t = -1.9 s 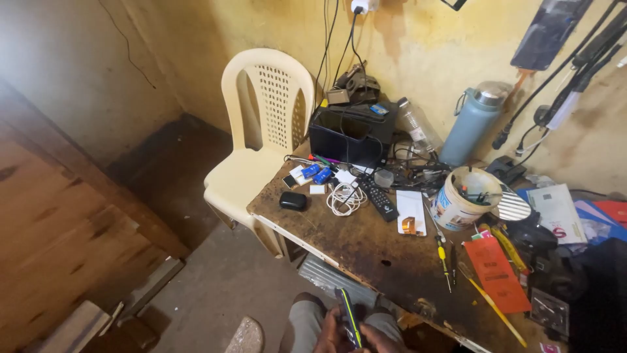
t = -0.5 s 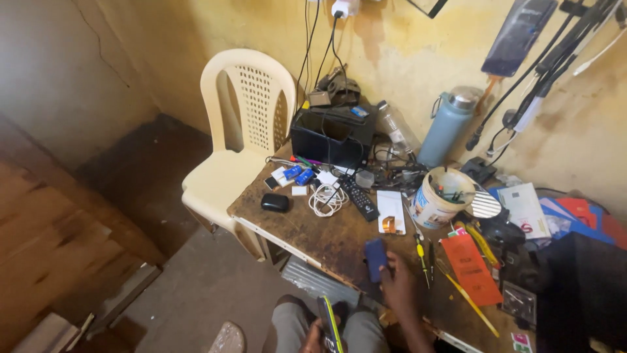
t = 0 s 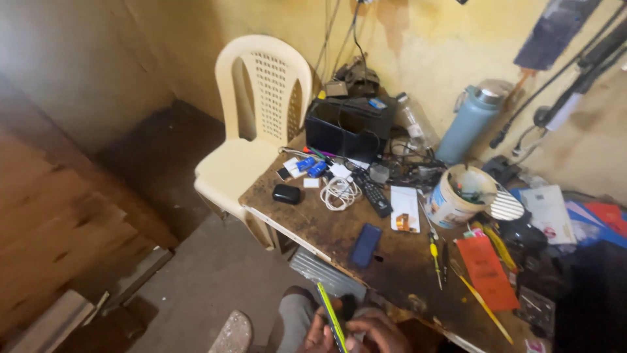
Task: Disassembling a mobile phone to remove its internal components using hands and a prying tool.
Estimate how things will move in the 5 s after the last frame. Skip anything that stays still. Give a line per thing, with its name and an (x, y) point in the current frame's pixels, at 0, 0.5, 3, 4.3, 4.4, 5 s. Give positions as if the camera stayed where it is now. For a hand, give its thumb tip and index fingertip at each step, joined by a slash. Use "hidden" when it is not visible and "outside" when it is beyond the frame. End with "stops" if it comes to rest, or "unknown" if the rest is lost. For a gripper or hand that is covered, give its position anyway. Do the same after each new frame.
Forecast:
lime green mobile phone: (332, 319) (339, 322) outside outside outside outside
yellow and black screwdriver: (434, 251) (434, 251) outside (391, 350) (377, 330) (376, 333)
left hand: (328, 329)/(336, 302) (335, 334)/(342, 308) outside/(372, 344) (324, 346)/(367, 339) (321, 345)/(361, 340) (317, 339)/(354, 340)
right hand: (351, 339)/(347, 328) (351, 345)/(341, 339) (347, 343)/(348, 331) (384, 349)/(389, 345) (386, 339)/(380, 341) (383, 342)/(379, 342)

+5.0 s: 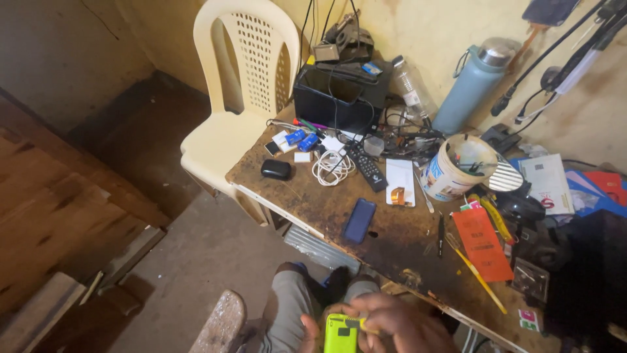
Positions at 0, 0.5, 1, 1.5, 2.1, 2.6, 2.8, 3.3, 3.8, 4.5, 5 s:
lime green mobile phone: (341, 337) (355, 339) (349, 342) (346, 341) (348, 341) (349, 336) (351, 330) (345, 266) (348, 260) (348, 277) (349, 291)
yellow and black screwdriver: (363, 324) (390, 338) (393, 331) (391, 334) (383, 338) (390, 336) (398, 325) (378, 240) (390, 243) (390, 260) (393, 272)
left hand: (308, 317)/(346, 315) (329, 319)/(369, 324) (324, 319)/(364, 325) (318, 318)/(362, 328) (317, 315)/(361, 323) (320, 312)/(364, 320) (322, 306)/(368, 315) (327, 230)/(356, 230) (330, 224)/(365, 230) (336, 241)/(368, 251) (332, 258)/(366, 268)
right hand: (372, 324)/(369, 324) outside/(394, 337) (382, 337)/(398, 322) (382, 336)/(387, 324) (380, 346)/(388, 346) (397, 349)/(392, 326) (399, 337)/(396, 314) (381, 250)/(380, 248) (392, 249)/(393, 241) (395, 265)/(400, 262) (387, 268)/(396, 268)

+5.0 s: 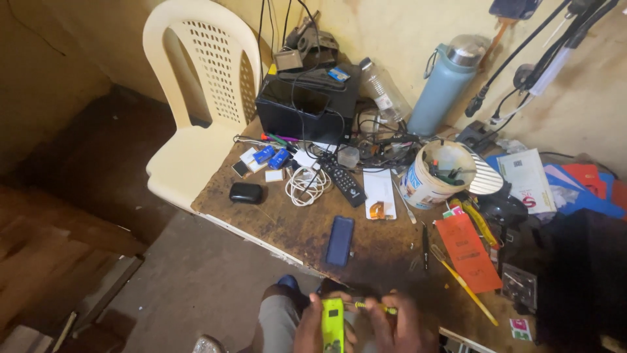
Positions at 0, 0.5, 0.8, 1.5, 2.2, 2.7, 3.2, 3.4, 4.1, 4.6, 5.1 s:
lime green mobile phone: (333, 329) (328, 338) (326, 342) (328, 341) (328, 343) (329, 344) (326, 339) (327, 338) (328, 328) (330, 317) (333, 314)
yellow and black screwdriver: (377, 307) (371, 318) (367, 319) (357, 328) (360, 326) (363, 325) (361, 321) (362, 320) (365, 304) (370, 289) (375, 285)
left hand: (312, 293)/(350, 298) (304, 305)/(347, 306) (301, 307)/(346, 308) (302, 306)/(347, 310) (302, 308)/(347, 311) (303, 308)/(347, 309) (302, 305)/(344, 306) (302, 304)/(345, 306) (303, 292)/(347, 295) (306, 283)/(347, 281) (309, 281)/(348, 280)
right hand: (371, 303)/(380, 302) (366, 331)/(374, 313) (366, 331)/(370, 312) (374, 352)/(364, 352) (357, 330)/(356, 333) (357, 334)/(364, 317) (363, 329)/(368, 322) (372, 331)/(367, 319) (366, 310)/(372, 309) (370, 295)/(378, 293) (376, 292)/(384, 288)

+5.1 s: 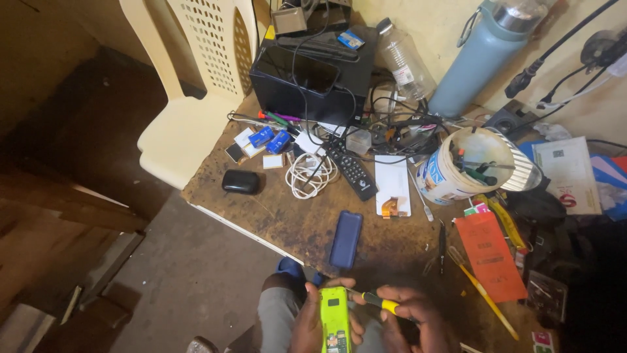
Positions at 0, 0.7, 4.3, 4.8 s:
lime green mobile phone: (335, 322) (336, 296) (334, 336) (331, 335)
yellow and black screwdriver: (386, 305) (369, 274) hidden hidden
left hand: (309, 285)/(353, 282) (311, 256)/(345, 249) (313, 299)/(349, 293) (310, 299)/(346, 293)
right hand: (386, 312)/(396, 311) (374, 286)/(372, 281) unknown

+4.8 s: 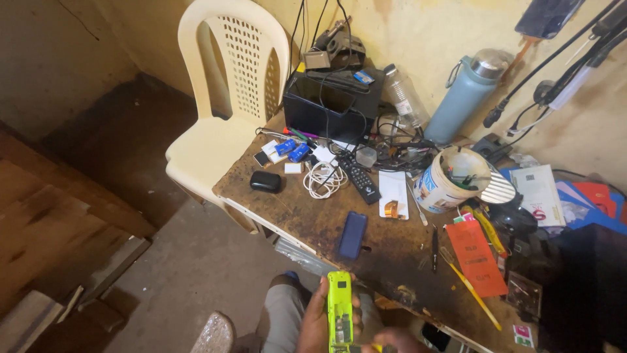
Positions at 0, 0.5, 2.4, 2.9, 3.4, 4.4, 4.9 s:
lime green mobile phone: (340, 312) (337, 315) (336, 310) (339, 310) (339, 309) (342, 265) (332, 283)
yellow and black screwdriver: hidden (371, 350) hidden hidden hidden (377, 271) (396, 329)
left hand: (324, 278)/(354, 278) (322, 282)/(351, 280) (320, 279)/(351, 278) (323, 277)/(355, 276) (321, 277)/(355, 275) (322, 239)/(354, 248) (314, 268)/(348, 262)

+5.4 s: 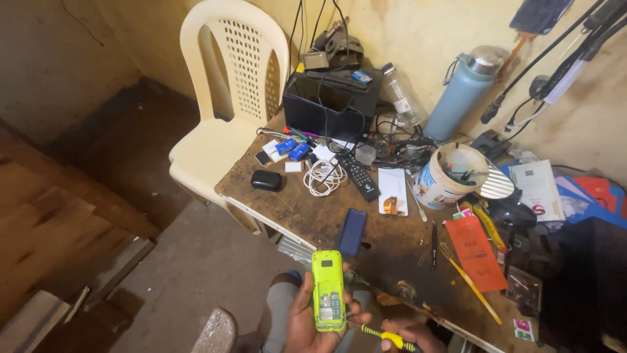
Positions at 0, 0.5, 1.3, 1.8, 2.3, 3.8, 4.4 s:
lime green mobile phone: (328, 290) (327, 292) (330, 298) (327, 295) (331, 296) (335, 263) (342, 250)
yellow and black screwdriver: (390, 337) (372, 333) (378, 333) (380, 330) (377, 336) (382, 257) (381, 258)
left hand: (308, 274)/(348, 268) (308, 277)/(343, 268) (310, 283)/(349, 274) (306, 280)/(345, 269) (311, 281)/(349, 272) (317, 250)/(345, 250) (322, 236)/(352, 240)
right hand: (395, 342)/(385, 327) (379, 345)/(376, 351) (366, 344)/(372, 334) (371, 338)/(386, 330) (379, 341)/(374, 326) (382, 264)/(386, 261) (380, 264)/(385, 263)

